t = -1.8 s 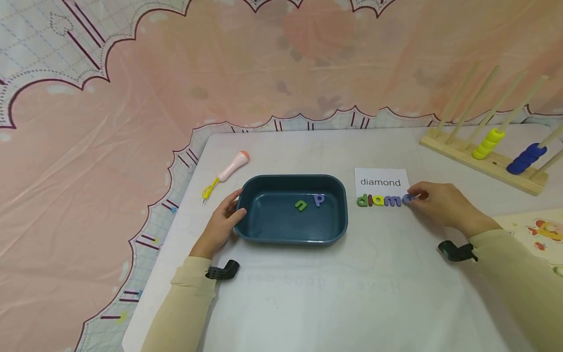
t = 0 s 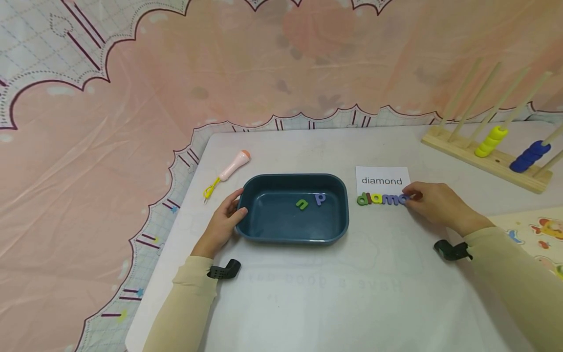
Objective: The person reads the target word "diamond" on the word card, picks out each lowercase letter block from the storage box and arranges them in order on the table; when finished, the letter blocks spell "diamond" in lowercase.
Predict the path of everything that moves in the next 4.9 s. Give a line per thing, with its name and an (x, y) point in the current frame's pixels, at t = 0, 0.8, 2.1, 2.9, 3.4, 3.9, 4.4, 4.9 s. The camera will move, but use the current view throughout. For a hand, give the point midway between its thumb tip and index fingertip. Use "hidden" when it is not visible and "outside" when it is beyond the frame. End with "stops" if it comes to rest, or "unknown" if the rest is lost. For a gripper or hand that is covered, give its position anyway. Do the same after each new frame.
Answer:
right hand: (398, 199) (399, 199) (365, 179) (310, 196) (297, 203) (294, 207) (295, 210) (295, 211)

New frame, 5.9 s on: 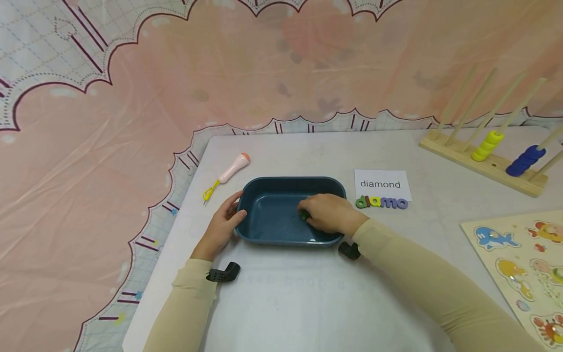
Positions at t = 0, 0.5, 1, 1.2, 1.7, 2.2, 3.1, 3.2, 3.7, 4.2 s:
green letter n block: (304, 214) (305, 214) (305, 213) (304, 212) (316, 208) (346, 197) (392, 200) (397, 200) (418, 200) (417, 200)
right hand: (297, 215) (298, 215) (298, 214) (296, 213) (308, 210) (340, 199) (385, 202) (389, 201) (410, 202) (409, 201)

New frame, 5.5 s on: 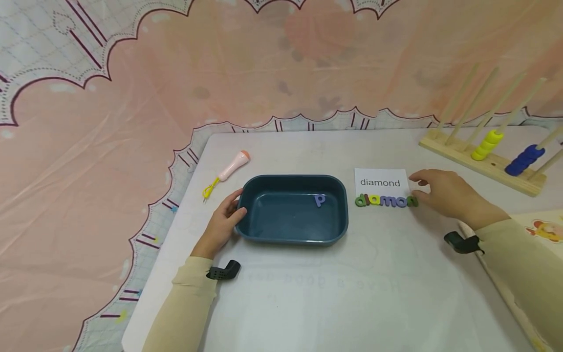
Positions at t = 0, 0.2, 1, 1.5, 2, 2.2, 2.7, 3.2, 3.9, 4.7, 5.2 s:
purple letter d block: (319, 199) (319, 199) (319, 199) (319, 199) (318, 199) hidden hidden hidden (312, 204) stops
right hand: (404, 187) (392, 184) (331, 194) (311, 198) (304, 203) (302, 205) (303, 203) (305, 204) (302, 207) stops

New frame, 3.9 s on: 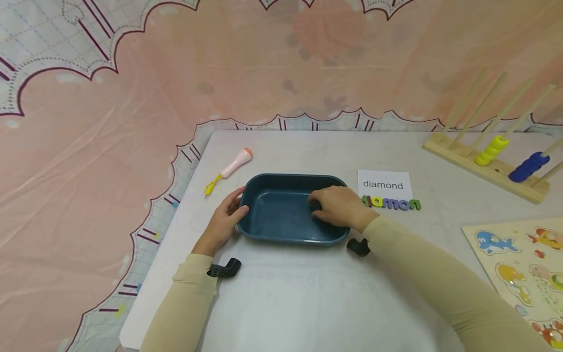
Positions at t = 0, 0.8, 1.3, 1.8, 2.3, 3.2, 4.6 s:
purple letter d block: (315, 204) (314, 206) (313, 208) (311, 211) (311, 211) (310, 210) (328, 197)
right hand: (305, 207) (305, 208) (305, 209) (307, 210) (309, 206) (302, 213) (319, 198)

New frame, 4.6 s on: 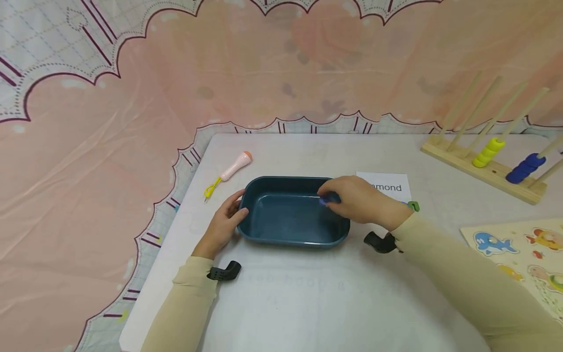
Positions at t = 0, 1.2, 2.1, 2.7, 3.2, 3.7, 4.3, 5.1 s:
purple letter d block: (327, 199) (414, 195) (425, 202) stops
right hand: (318, 200) (405, 195) (415, 203) (415, 204) (415, 206) (414, 207) (414, 207) (418, 201)

